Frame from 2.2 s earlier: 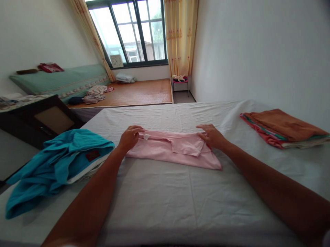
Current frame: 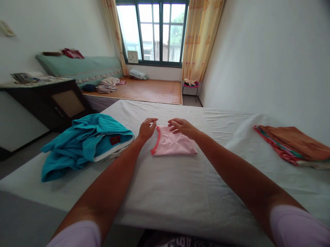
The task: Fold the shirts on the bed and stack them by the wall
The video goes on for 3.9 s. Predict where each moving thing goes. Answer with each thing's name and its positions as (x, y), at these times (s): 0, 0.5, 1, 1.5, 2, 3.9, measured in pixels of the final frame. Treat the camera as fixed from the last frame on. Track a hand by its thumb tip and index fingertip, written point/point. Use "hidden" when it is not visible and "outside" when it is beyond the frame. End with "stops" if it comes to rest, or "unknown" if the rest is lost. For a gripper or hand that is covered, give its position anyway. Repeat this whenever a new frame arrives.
pink shirt: (174, 143) (178, 141) (180, 142) (262, 108) (299, 134) (315, 139)
turquoise shirt: (85, 141) (85, 141) (85, 141) (85, 141) (85, 141) (157, 132)
left hand: (156, 122)/(159, 120) (173, 139)/(173, 132) (169, 131)/(171, 129) (167, 132)/(168, 129) (168, 134)/(169, 132) (219, 157)/(230, 158)
right hand: (170, 123)/(166, 123) (188, 133)/(192, 130) (188, 135)/(187, 125) (268, 108)/(267, 99) (315, 142)/(321, 143) (229, 118)/(231, 122)

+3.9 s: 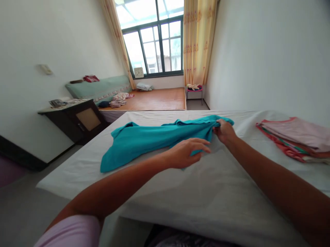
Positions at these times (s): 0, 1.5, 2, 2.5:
turquoise shirt: (157, 137) (199, 140) (183, 146) (182, 139)
left hand: (201, 154)/(211, 155) (156, 129)/(158, 127) (132, 128)/(133, 127) (133, 113)/(136, 113)
right hand: (220, 119)/(222, 122) (249, 121)/(250, 121) (240, 140)/(248, 144) (217, 111)/(214, 111)

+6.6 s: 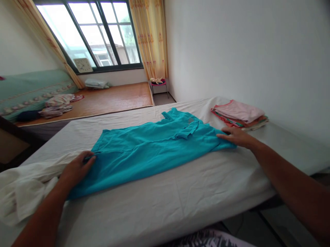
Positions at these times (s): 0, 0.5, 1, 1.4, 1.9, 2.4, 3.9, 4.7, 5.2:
turquoise shirt: (152, 150) (153, 155) (152, 155) (155, 153) (158, 155) (159, 156) (157, 161) (155, 159) (160, 156)
left hand: (97, 157)/(95, 156) (87, 163)/(85, 163) (87, 179)/(90, 167) (127, 159)/(133, 154) (117, 138)/(116, 135) (106, 141)/(108, 138) (109, 133)/(110, 131) (88, 164)/(94, 162) (123, 149)/(125, 141)
right hand: (216, 133)/(223, 137) (229, 144)/(231, 147) unknown

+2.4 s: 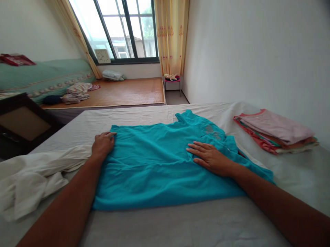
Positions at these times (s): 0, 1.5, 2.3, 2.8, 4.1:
turquoise shirt: (168, 165) (164, 167) (164, 172) (169, 167) (175, 165)
left hand: (113, 138)/(116, 134) (118, 129)/(118, 127) (92, 164)/(98, 161) (129, 150)/(133, 141) (101, 164)/(102, 159)
right hand: (195, 161)/(187, 151) (195, 111)/(196, 109) (242, 152)/(234, 150) (197, 158)/(190, 147) (226, 137)/(219, 132)

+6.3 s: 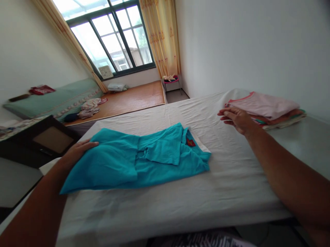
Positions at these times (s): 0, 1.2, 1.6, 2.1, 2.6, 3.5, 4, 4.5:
turquoise shirt: (142, 159) (173, 149) (170, 150) (164, 149) (166, 148) (223, 91) (253, 104) (254, 110)
left hand: (104, 142)/(106, 138) (189, 175)/(197, 162) (187, 176)/(197, 166) (186, 174)/(196, 166) (186, 172)/(196, 165) (170, 156)/(180, 158) (174, 159)/(182, 162) (173, 162)/(182, 161)
right hand: (223, 113)/(221, 112) (172, 148)/(163, 146) (155, 149)/(148, 144) (178, 129)/(177, 123) (188, 144)/(189, 128) (239, 85)/(233, 80) (263, 98)/(265, 95) unknown

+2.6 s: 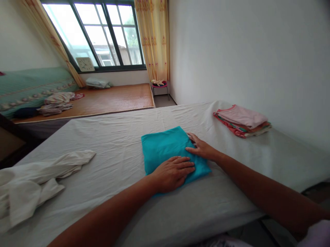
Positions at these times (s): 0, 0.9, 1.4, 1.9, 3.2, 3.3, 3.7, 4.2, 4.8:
turquoise shirt: (172, 152) (260, 98) (247, 114) (247, 119) stops
white shirt: (34, 184) (34, 184) (34, 184) (34, 184) (166, 139) (166, 137) (154, 136) (162, 143) (161, 141)
left hand: (188, 177)/(197, 170) (171, 162)/(182, 163) (174, 164)/(181, 168) (172, 168)/(180, 167) (152, 140)/(152, 138) (151, 150)/(152, 146) (122, 129)/(122, 127) (131, 155)/(131, 142) (117, 137)/(120, 132)
right hand: (186, 149)/(186, 133) (236, 97)/(230, 92) (245, 111)/(246, 109) unknown

